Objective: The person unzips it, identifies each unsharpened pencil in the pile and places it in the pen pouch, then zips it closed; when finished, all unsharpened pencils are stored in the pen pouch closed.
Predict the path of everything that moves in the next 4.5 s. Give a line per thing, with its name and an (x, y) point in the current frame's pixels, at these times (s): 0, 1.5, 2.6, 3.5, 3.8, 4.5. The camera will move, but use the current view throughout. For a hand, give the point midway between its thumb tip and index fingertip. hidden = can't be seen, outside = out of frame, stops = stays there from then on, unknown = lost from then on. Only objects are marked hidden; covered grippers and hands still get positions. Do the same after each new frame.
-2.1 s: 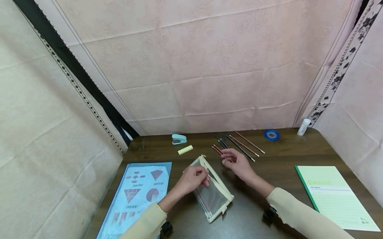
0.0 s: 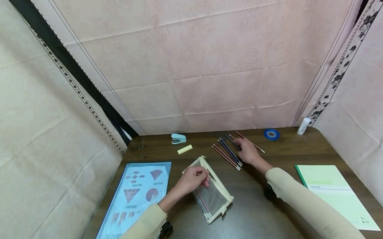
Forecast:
dark blue unsharpened pencil: (239, 147) (237, 150) (234, 148) (223, 165) (219, 170) (216, 171)
right hand: (235, 147) (235, 148) (233, 150) (222, 164) (218, 169) (215, 173)

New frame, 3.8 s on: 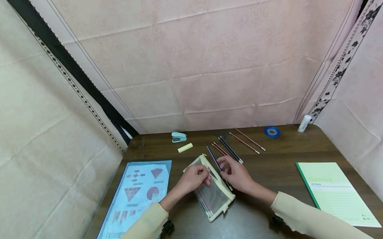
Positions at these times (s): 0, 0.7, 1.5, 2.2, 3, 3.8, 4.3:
right hand: (218, 168) (216, 172) (216, 178) (215, 174) (222, 162) (234, 146) (241, 140)

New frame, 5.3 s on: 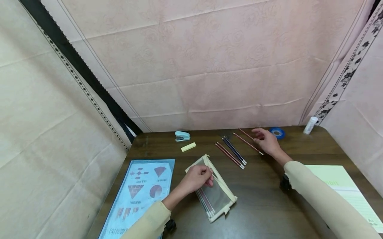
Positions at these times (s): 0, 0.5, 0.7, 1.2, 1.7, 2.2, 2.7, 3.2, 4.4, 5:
red unsharpened pencil: (254, 139) (254, 139) (254, 139) (254, 140) (254, 140) (254, 140) (254, 140) (254, 140) (244, 137) (236, 148)
right hand: (252, 135) (250, 135) (249, 135) (250, 137) (250, 138) (249, 138) (250, 138) (250, 138) (242, 136) (234, 145)

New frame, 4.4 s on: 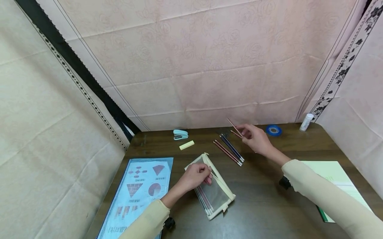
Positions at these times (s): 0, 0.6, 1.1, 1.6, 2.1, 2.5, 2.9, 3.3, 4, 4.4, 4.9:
red unsharpened pencil: (241, 134) (233, 145) (225, 162) (220, 168) (216, 171) (216, 173) hidden hidden hidden hidden hidden
right hand: (239, 133) (231, 143) (222, 158) (219, 168) (217, 173) (215, 174) (216, 174) (219, 168) (210, 153) (207, 150) (207, 149)

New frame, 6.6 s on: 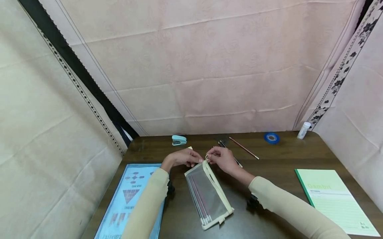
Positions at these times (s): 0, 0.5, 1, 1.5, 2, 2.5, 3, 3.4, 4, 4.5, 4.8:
mesh pen pouch with cream trim: (208, 194) (209, 194) (208, 197) (210, 199) (209, 194) (215, 194) (217, 192) (217, 193) (211, 189) stops
left hand: (201, 161) (201, 162) (201, 162) (202, 163) (198, 160) (195, 163) (194, 163) (194, 164) (188, 163) (185, 165) (186, 166)
right hand: (206, 156) (206, 157) (207, 161) (208, 163) (210, 168) (216, 173) (223, 174) (225, 175) (232, 177) (241, 179) (244, 178)

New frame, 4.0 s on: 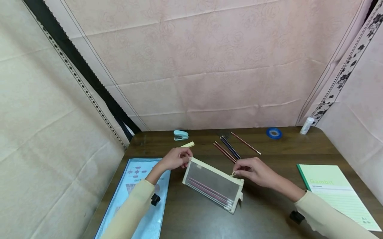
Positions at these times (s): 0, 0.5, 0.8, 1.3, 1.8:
mesh pen pouch with cream trim: (213, 185) (212, 185) (214, 185) (222, 186) (230, 185)
left hand: (190, 158) (187, 160) (188, 162) (194, 168) (199, 170)
right hand: (234, 173) (243, 175) (246, 173) (252, 169) (256, 167)

